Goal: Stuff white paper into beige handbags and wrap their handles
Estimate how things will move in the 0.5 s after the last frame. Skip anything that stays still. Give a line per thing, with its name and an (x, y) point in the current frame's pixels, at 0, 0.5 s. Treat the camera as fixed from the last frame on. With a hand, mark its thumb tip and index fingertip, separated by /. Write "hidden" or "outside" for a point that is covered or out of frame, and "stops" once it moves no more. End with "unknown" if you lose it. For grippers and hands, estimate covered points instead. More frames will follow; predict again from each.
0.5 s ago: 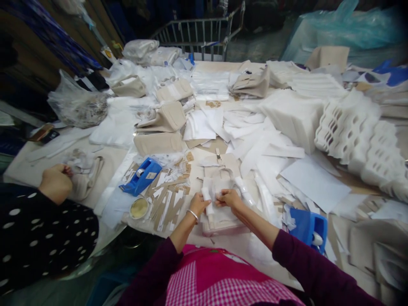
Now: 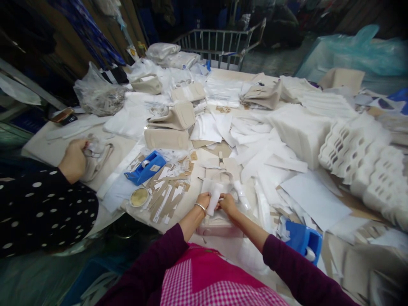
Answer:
right hand: (217, 203)/(217, 202) (217, 190)/(218, 195)

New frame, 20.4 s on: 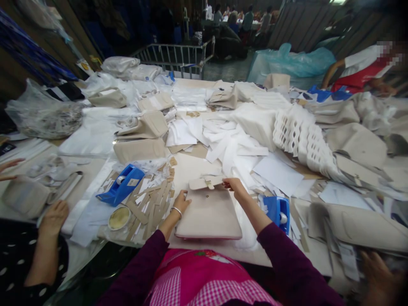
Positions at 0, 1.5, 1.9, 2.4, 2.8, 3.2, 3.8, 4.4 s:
beige handbag: (208, 212) (207, 204) stops
white paper sheet: (278, 173) (278, 173) (278, 173) (280, 171) (277, 171) (278, 171) (222, 181) (212, 190)
left hand: (190, 201)/(188, 193) (201, 193)/(204, 185) (200, 192)/(203, 185) (201, 192)/(204, 184) (201, 192)/(204, 185) (200, 194)/(204, 186) (198, 191)/(203, 187) (188, 173)/(187, 171)
right hand: (222, 176)/(223, 181) (210, 193)/(209, 182) (244, 187)/(241, 187) (268, 178)/(268, 166) (265, 173)/(263, 170) (273, 174)/(271, 176) (221, 193)/(217, 196) (211, 204)/(209, 207)

